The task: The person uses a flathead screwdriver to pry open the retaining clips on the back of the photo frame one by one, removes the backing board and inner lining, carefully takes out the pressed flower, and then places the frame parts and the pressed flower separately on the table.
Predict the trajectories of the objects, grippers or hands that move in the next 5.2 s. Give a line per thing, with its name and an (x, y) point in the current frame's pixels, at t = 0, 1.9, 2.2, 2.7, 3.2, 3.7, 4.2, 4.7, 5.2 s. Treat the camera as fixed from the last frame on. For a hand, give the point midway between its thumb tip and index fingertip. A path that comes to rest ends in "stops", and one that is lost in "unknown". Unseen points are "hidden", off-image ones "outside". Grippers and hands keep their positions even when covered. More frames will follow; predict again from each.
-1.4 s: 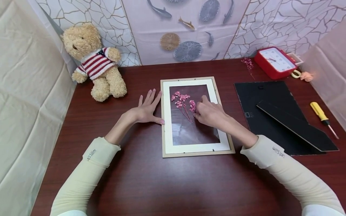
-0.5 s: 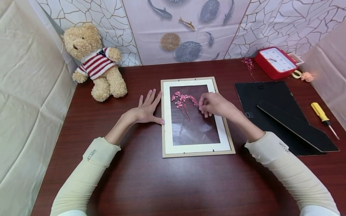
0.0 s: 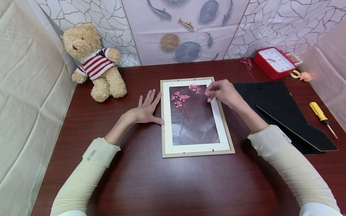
small pink pressed flower sprig: (196, 89) (241, 68) stops
large branched pink pressed flower sprig: (181, 102) (181, 102) (181, 102) (181, 102) (181, 102) (179, 103) (180, 98) (195, 75) (216, 68)
right hand: (209, 94) (253, 69) (248, 71) (195, 99) (193, 116) (195, 117) (197, 112) (206, 94) (226, 83)

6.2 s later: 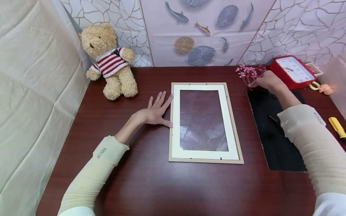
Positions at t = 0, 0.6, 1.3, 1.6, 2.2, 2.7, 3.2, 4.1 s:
right hand: (256, 87) (245, 81) (229, 113) (226, 114) (229, 113) (229, 116) stops

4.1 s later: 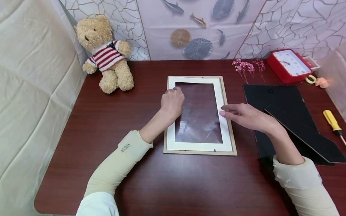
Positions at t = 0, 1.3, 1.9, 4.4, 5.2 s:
white mat border: (197, 112) (198, 102) (195, 107) (269, 115) (264, 117)
left hand: (180, 96) (170, 85) (171, 88) (242, 109) (183, 96)
right hand: (225, 111) (228, 102) (228, 103) unknown

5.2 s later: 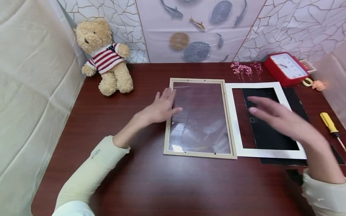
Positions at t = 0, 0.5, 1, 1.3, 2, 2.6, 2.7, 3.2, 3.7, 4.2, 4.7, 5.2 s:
clear plastic sheet: (198, 116) (198, 116) (195, 116) (195, 115) (195, 114) (195, 114) (195, 114) (195, 115) (194, 115) (190, 113) (181, 110) (180, 107)
left hand: (182, 98) (166, 102) (172, 103) (172, 102) (169, 97) (169, 95) (170, 96) (170, 101) (171, 101) (167, 98) (160, 97) (160, 89)
right hand: (252, 103) (225, 104) (218, 104) (218, 104) (217, 105) (217, 106) (217, 106) (217, 107) (217, 107) (217, 109) (215, 111) (209, 109)

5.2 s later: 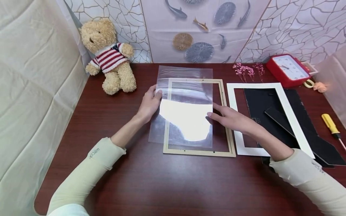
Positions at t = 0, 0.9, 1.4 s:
clear plastic sheet: (183, 106) (137, 126) (122, 135)
left hand: (163, 89) (120, 98) (104, 111)
right hand: (212, 108) (173, 125) (161, 140)

